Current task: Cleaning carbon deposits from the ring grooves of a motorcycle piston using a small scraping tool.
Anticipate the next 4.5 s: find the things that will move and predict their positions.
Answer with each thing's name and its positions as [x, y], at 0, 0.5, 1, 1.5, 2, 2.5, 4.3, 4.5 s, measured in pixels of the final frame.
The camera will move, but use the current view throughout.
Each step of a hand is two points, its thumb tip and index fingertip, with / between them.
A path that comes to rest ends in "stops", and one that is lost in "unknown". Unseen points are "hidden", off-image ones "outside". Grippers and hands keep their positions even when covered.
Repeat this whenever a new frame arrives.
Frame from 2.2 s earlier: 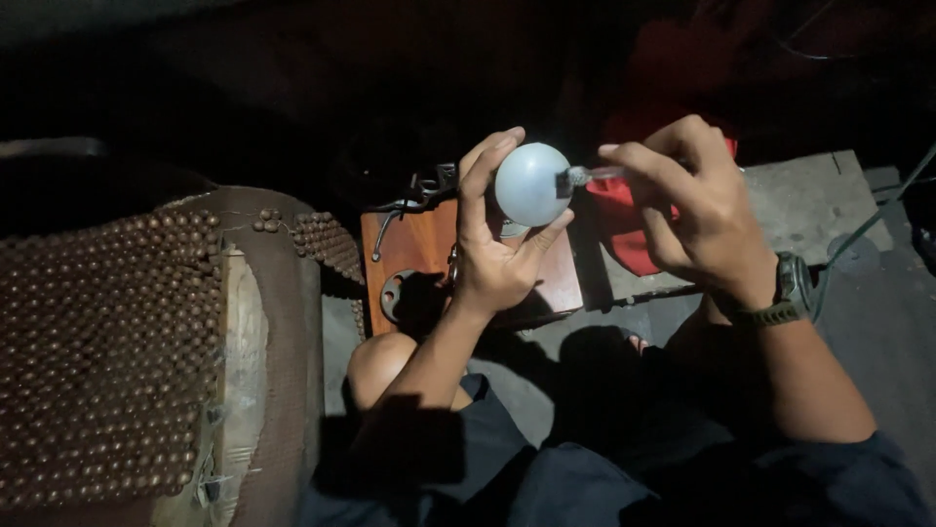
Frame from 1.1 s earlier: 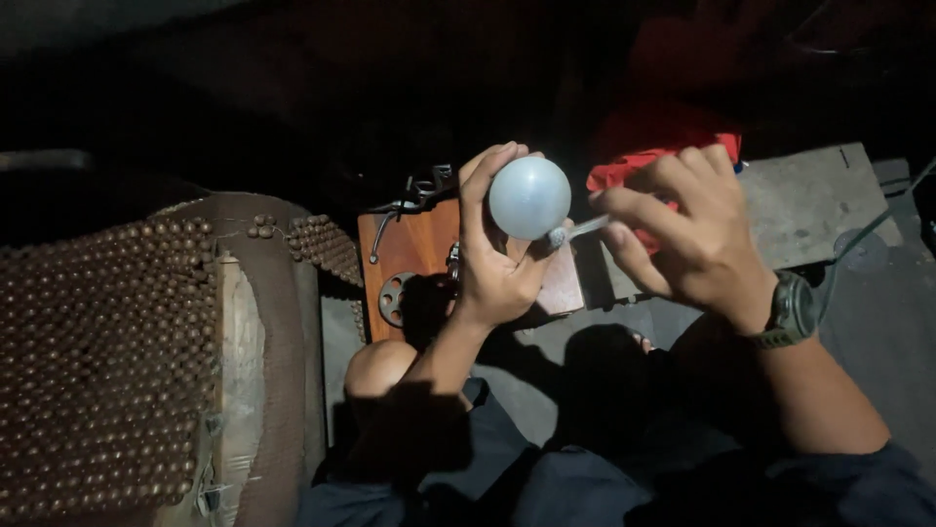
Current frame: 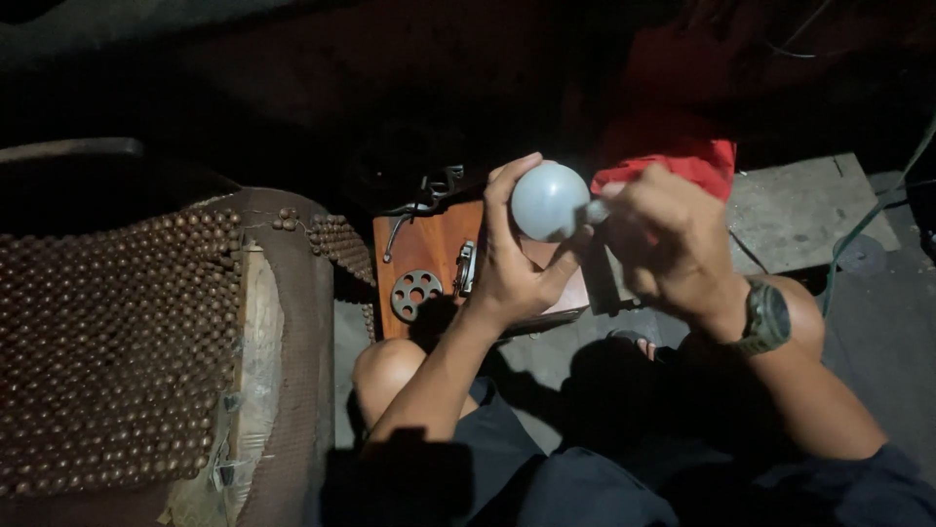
domed metal piston: [550, 202] [564, 204] [570, 205] [571, 211] [569, 207] [582, 209] hidden [678, 177]
domed metal piston: hidden hidden hidden hidden hidden hidden [451, 148] [522, 223]
blue-handled toothbrush: [607, 206] [605, 177] [597, 211] [606, 203] [618, 186] [616, 200] hidden [705, 158]
left hand: [590, 236]/[531, 161] [593, 229]/[547, 159] [586, 230]/[555, 165] [593, 238]/[557, 167] [601, 235]/[556, 162] [575, 235]/[575, 162] [493, 201]/[459, 119] [524, 258]/[524, 193]
right hand: [629, 280]/[608, 190] [622, 205]/[612, 174] [602, 219]/[610, 206] [616, 208]/[625, 206] [628, 199]/[629, 193] [565, 256]/[593, 163] unknown

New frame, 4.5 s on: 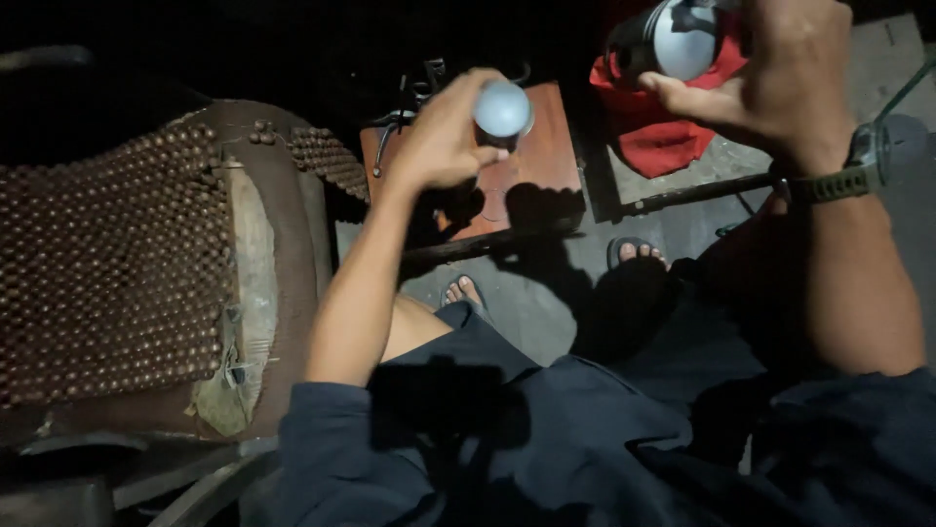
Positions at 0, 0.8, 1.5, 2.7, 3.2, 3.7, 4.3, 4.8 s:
domed metal piston: [670, 41] [607, 135] [554, 220] hidden hidden hidden hidden hidden
domed metal piston: [502, 114] [531, 157] [527, 172] [571, 122] [571, 116] [572, 118] [576, 119] [568, 115]
blue-handled toothbrush: [702, 13] [624, 100] [652, 175] [736, 119] [816, 59] [851, 91] hidden hidden
red fabric bag: [661, 124] [661, 124] [661, 124] [660, 104] [713, 65] [755, 65] [667, 79] [685, 73]
left hand: [506, 155]/[502, 79] [529, 188]/[527, 132] [522, 195]/[521, 145] [592, 150]/[575, 110] [586, 147]/[574, 97] [587, 145]/[571, 101] [596, 144]/[573, 110] [586, 145]/[567, 104]
right hand: [643, 80]/outside [593, 161]/[641, 102] [565, 246]/[573, 196] [722, 54]/[727, 61] [883, 18]/[885, 34] outside [643, 123]/[721, 55] [727, 99]/[731, 97]

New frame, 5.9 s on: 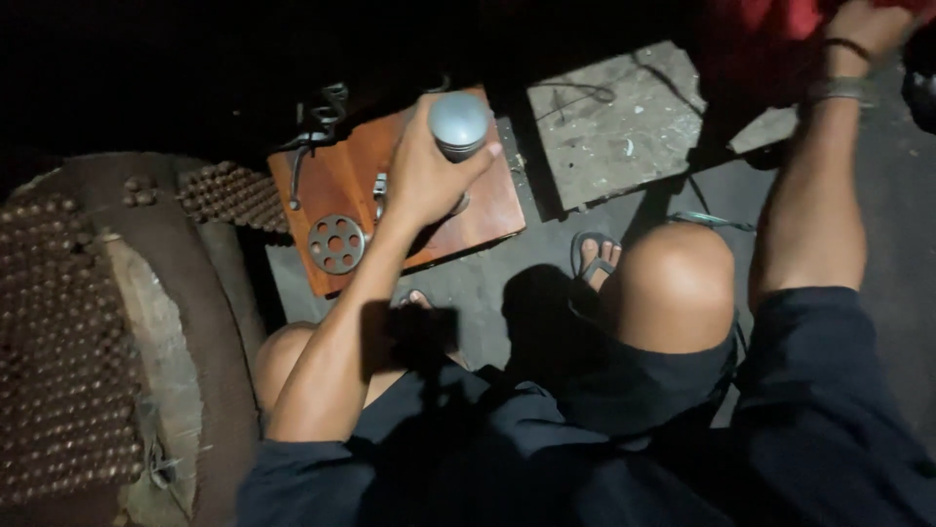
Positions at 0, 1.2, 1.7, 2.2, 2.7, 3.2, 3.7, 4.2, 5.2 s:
domed metal piston: hidden [444, 186] [444, 186] [444, 186] [444, 186] [444, 186] [444, 186] [489, 149] hidden
domed metal piston: [459, 124] [295, 101] [282, 108] [281, 119] [283, 117] [283, 117] [333, 116] [356, 108] [328, 104]
metal gear with raised hub: [425, 126] [425, 126] [424, 123] [457, 124] [515, 109] hidden hidden hidden hidden
left hand: [500, 144]/[461, 105] [365, 91]/[271, 48] [349, 98]/[239, 52] [349, 108]/[234, 61] [352, 116]/[243, 61] [357, 124]/[266, 77] [387, 124]/[304, 74] [405, 127]/[345, 85] [380, 116]/[303, 65]

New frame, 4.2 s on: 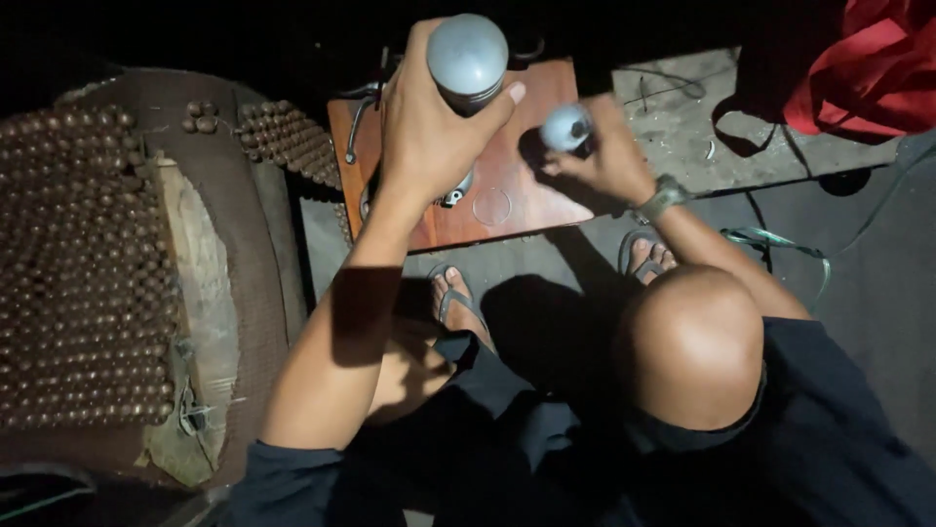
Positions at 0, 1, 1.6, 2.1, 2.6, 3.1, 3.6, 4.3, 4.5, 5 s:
domed metal piston: [468, 62] [435, 53] [373, 70] [398, 62] [427, 61] [408, 72] [380, 98] [316, 78] [327, 76] [362, 70]
blue-handled toothbrush: hidden hidden [533, 169] hidden hidden hidden [497, 210] [463, 178] [470, 174] hidden
curved silver metal housing: [458, 190] [458, 190] [442, 182] [612, 84] hidden hidden hidden hidden hidden hidden
metal disc with holes: [400, 213] [400, 213] [400, 213] [400, 213] [400, 213] [400, 213] [400, 213] [377, 215] [382, 212] [496, 137]
left hand: [515, 91]/[461, 34] [488, 75]/[417, 6] [432, 75]/[359, 25] [455, 85]/[391, 41] [482, 85]/[420, 31] [464, 83]/[387, 27] [434, 90]/[361, 50] [387, 80]/[286, 19] [392, 80]/[292, 19] [426, 88]/[357, 39]
right hand: [547, 163]/[571, 110] [642, 47]/[663, 15] [449, 207]/[439, 150] [601, 106]/[627, 62] [678, 53]/[728, 35] [604, 104]/[608, 63] [489, 221]/[466, 179] [408, 219]/[385, 204] [413, 204]/[385, 202] [521, 159]/[509, 138]

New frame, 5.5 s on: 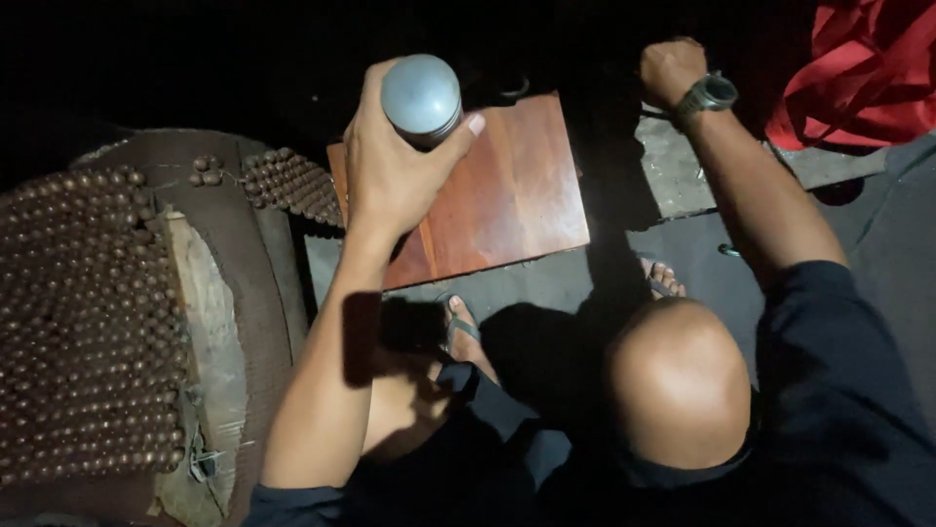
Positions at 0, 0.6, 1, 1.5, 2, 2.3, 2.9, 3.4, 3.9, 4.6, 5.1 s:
domed metal piston: [421, 100] [424, 101] [440, 91] [458, 102] [440, 101] [516, 139] [655, 191] [614, 167] [624, 177] [629, 173] [612, 181]
blue-handled toothbrush: hidden hidden hidden hidden hidden [690, 38] [823, 102] [749, 123] [702, 145] [694, 184] [710, 127]
left hand: [479, 120]/[415, 67] [481, 123]/[417, 68] [493, 116]/[434, 62] [507, 130]/[456, 75] [493, 125]/[437, 73] [547, 170]/[510, 115] [700, 236]/[642, 150] [669, 196]/[634, 103] [578, 134]/[644, 102] [571, 126]/[652, 108] [550, 131]/[638, 112]
right hand: [637, 69]/[654, 79] [628, 83]/[633, 79] [633, 87]/[677, 53] unknown

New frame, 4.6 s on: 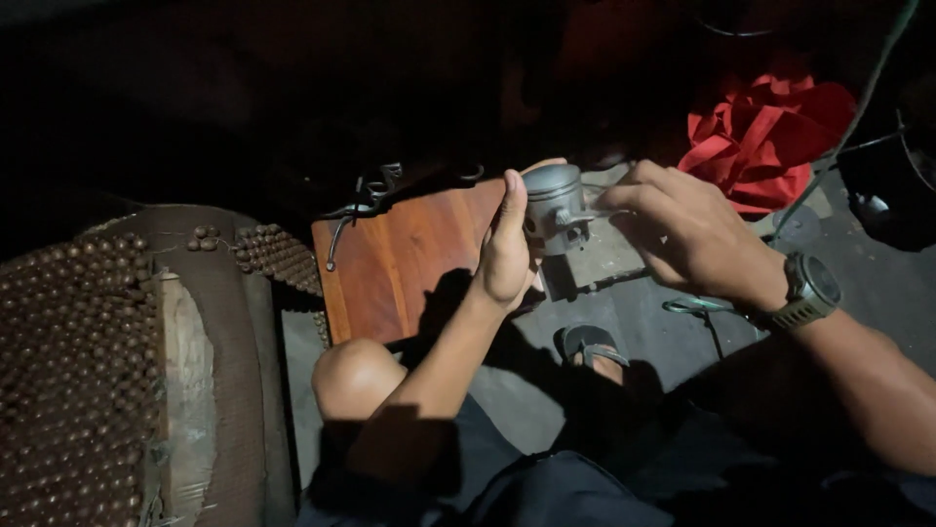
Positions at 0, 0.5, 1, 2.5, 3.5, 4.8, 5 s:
domed metal piston: [556, 208] [543, 212] [539, 215] [535, 221] stops
blue-handled toothbrush: [603, 214] [607, 175] [584, 212] [599, 196] [593, 205] [605, 186] [593, 206]
left hand: [509, 173]/[567, 165] [494, 175]/[557, 167] [487, 178]/[555, 171] [484, 179]/[557, 177] stops
right hand: [633, 211]/[610, 202] [639, 195]/[616, 184] [625, 210]/[598, 200] [636, 202]/[607, 184] [619, 198]/[604, 181] [607, 170]/[599, 165] [602, 192]/[593, 178]

